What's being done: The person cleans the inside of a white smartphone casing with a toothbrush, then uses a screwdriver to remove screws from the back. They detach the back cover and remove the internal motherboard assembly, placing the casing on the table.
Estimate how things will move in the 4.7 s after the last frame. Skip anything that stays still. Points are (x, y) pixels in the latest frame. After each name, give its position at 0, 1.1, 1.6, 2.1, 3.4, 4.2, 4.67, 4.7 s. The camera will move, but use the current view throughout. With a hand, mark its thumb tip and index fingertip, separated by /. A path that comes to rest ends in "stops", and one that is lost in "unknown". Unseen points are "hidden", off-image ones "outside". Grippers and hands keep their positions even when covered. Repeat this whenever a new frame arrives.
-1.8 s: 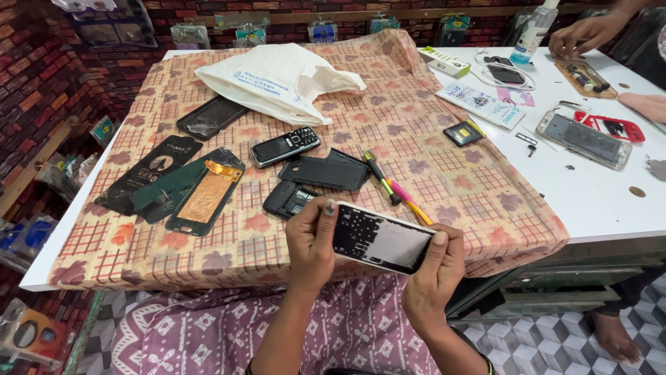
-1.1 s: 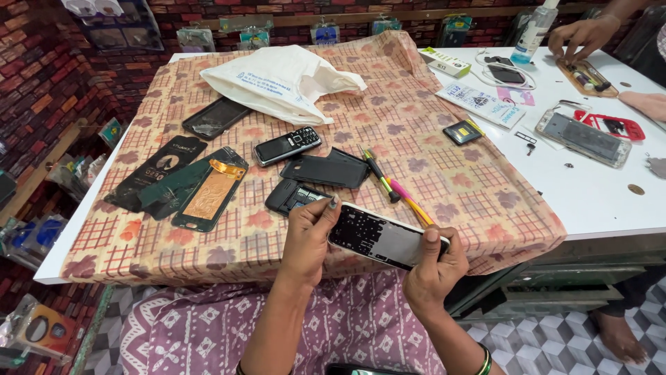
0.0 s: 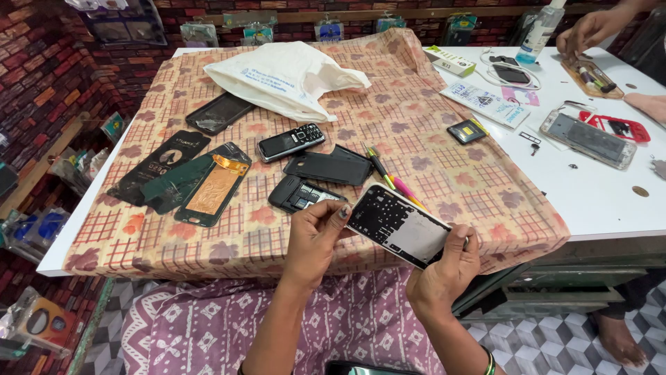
white smartphone casing: (401, 228) (395, 226) (356, 228) (365, 228) (337, 228) (336, 229) (329, 236) (330, 237)
black phone inner chassis with silver plate: (401, 228) (395, 226) (356, 228) (365, 228) (337, 228) (336, 229) (329, 236) (330, 237)
left hand: (348, 209)/(355, 210) (343, 206)/(355, 211) (328, 223)/(321, 207) (346, 236)/(342, 212) (311, 237)/(304, 217) (311, 236)/(303, 216) (305, 234)/(301, 218) (305, 234)/(301, 218)
right hand: (466, 229)/(448, 228) (459, 238)/(442, 233) (411, 226)/(394, 230) (421, 222)/(400, 215) (399, 261)/(377, 237) (385, 269)/(374, 242) (374, 279)/(372, 229) (373, 279)/(373, 227)

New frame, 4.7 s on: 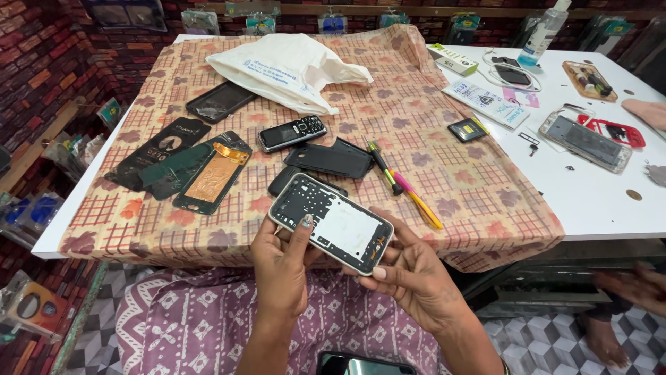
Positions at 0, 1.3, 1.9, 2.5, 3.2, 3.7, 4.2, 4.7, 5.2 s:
white smartphone casing: (331, 224) (315, 273) (316, 276) (321, 282) (314, 281) (346, 260) (373, 252) (376, 242) (372, 241)
black phone inner chassis with silver plate: (331, 224) (315, 272) (316, 272) (321, 279) (314, 275) (346, 254) (361, 252) (376, 250) (370, 253)
left hand: (306, 221)/(302, 205) (349, 278)/(327, 229) (351, 276)/(321, 238) (357, 275)/(322, 245) (328, 258)/(345, 246) (343, 280)/(274, 259) (356, 257)/(354, 243) (365, 251)/(366, 228) (364, 244)/(360, 231)
right hand: (374, 266)/(374, 215) (385, 276)/(382, 264) (386, 270)/(381, 263) (389, 278)/(395, 284) (367, 274)/(377, 266) (399, 264)/(405, 254) (387, 257)/(394, 242) (389, 249)/(397, 233) (381, 251)/(387, 231)

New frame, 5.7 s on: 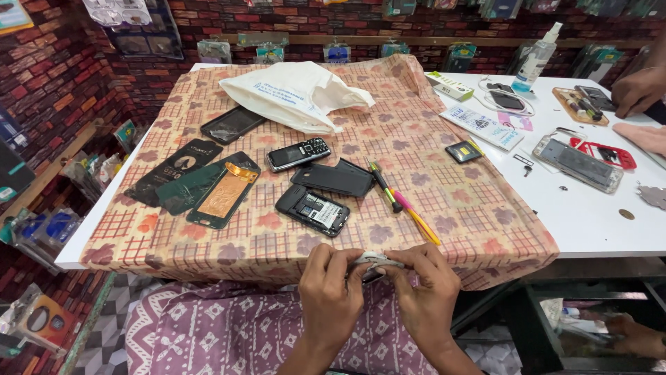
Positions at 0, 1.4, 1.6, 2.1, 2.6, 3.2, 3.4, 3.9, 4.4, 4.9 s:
white smartphone casing: (373, 260) (366, 270) (364, 266) (366, 267) (364, 262) (354, 233) (370, 241) (364, 246) (351, 253) (331, 246)
black phone inner chassis with silver plate: (371, 272) (366, 269) (364, 265) (366, 266) (364, 262) (354, 233) (370, 241) (364, 246) (353, 253) (332, 246)
left hand: (364, 262)/(357, 253) (356, 293)/(351, 299) (354, 289)/(346, 303) (350, 290)/(344, 303) (345, 301)/(322, 288) (331, 291)/(327, 272) (339, 286)/(338, 271) (334, 274)/(339, 268) (328, 284)/(341, 276) (331, 295)/(329, 266)
right hand: (384, 266)/(390, 251) (389, 293)/(400, 285) (388, 287)/(397, 282) (386, 290)/(393, 292) (385, 304)/(389, 303) (371, 303)/(388, 266) (385, 270)/(378, 254) (384, 265)/(369, 256) (378, 267)/(361, 260) (355, 278)/(365, 243)

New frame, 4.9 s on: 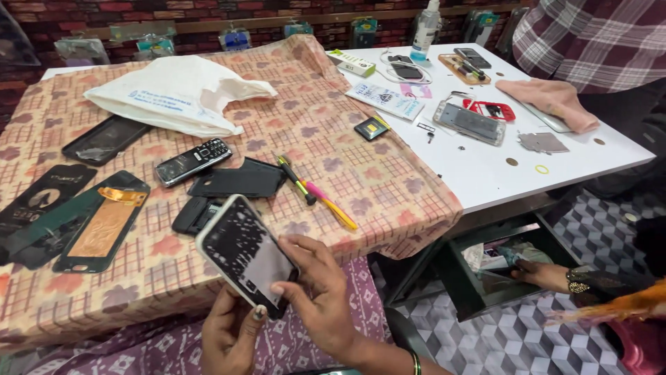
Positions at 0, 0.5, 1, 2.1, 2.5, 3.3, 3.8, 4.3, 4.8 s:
white smartphone casing: (248, 255) (234, 262) (234, 259) (250, 264) (251, 265) (258, 255) (232, 252) (250, 264) (237, 296)
black phone inner chassis with silver plate: (250, 255) (234, 261) (234, 257) (249, 263) (251, 264) (258, 255) (232, 252) (250, 264) (244, 300)
left hand: (261, 305)/(254, 275) (265, 301)/(256, 275) (267, 285)/(260, 264) (228, 273)/(203, 244) (227, 275)/(204, 245) (238, 285)/(195, 252) (218, 287)/(167, 266) (250, 300)/(195, 301) (249, 323)/(214, 312)
right hand: (274, 286)/(281, 245) (270, 317)/(264, 263) (274, 293)/(265, 262) (279, 289)/(270, 265) (276, 288)/(269, 268) (310, 260)/(315, 220) (320, 254)/(304, 256) (317, 264)/(305, 245) (298, 279)/(307, 262)

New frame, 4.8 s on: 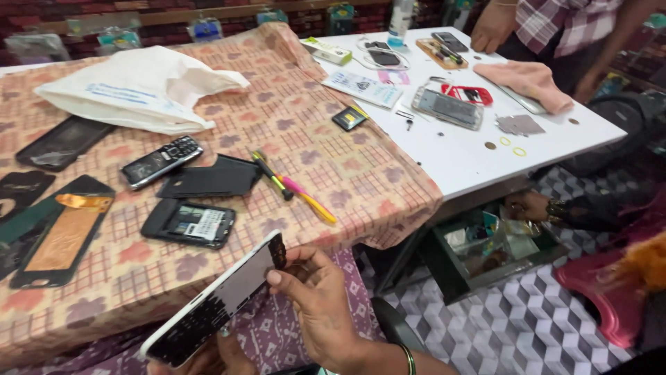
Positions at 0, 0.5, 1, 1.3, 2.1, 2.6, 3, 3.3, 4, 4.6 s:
white smartphone casing: (213, 296) (223, 289) (239, 304) (240, 310) (243, 312) (258, 300) (251, 304) (251, 294) (262, 294) (249, 291)
black phone inner chassis with silver plate: (221, 300) (229, 295) (240, 317) (243, 322) (248, 323) (267, 308) (261, 308) (264, 297) (272, 298) (278, 304)
left hand: (229, 322)/(192, 314) (163, 335)/(161, 311) (201, 330)/(203, 318) (209, 331)/(216, 326) (207, 309)/(234, 309) (248, 308)/(252, 303) (231, 295)/(246, 296) (244, 292)/(253, 291) (241, 285)/(256, 285) (225, 276)/(243, 278)
right hand: (274, 275)/(284, 256) (289, 265)/(302, 251) (269, 300)/(270, 287) (275, 299)/(271, 289) (270, 295)/(271, 282) (288, 277)/(285, 264) (274, 290)/(276, 268) (264, 285)/(271, 253) (288, 279)/(293, 267) (299, 279)/(303, 261)

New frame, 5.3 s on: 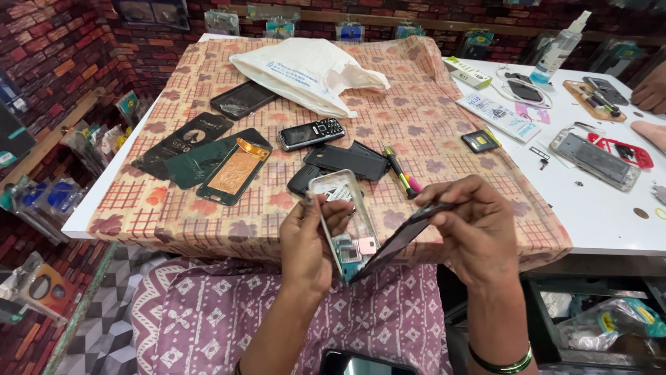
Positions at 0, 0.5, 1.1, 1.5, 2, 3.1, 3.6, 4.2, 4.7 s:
white smartphone casing: (344, 224) (329, 205) (311, 172) (312, 179) (308, 174) stops
black phone inner chassis with silver plate: (395, 244) (381, 165) (420, 149) (419, 170) (368, 220) (332, 214) (326, 242) (325, 251) (321, 252)
teal motherboard with metal shields: (355, 253) (379, 222) (370, 217) stops
left hand: (312, 197)/(325, 200) (300, 194)/(305, 189) (293, 163)/(293, 156) (282, 174)/(275, 181) (329, 205)/(389, 207) (300, 220)/(342, 188) (293, 249)/(330, 212) (292, 258)/(352, 231) (289, 261)/(334, 226)
right hand: (436, 215)/(448, 202) (428, 157)/(440, 152) (456, 150)/(475, 150) (439, 180)/(456, 180) (391, 252)/(400, 261) (383, 248)/(385, 245) (382, 275)/(395, 260) (357, 298)/(351, 277) (355, 309)/(354, 287)

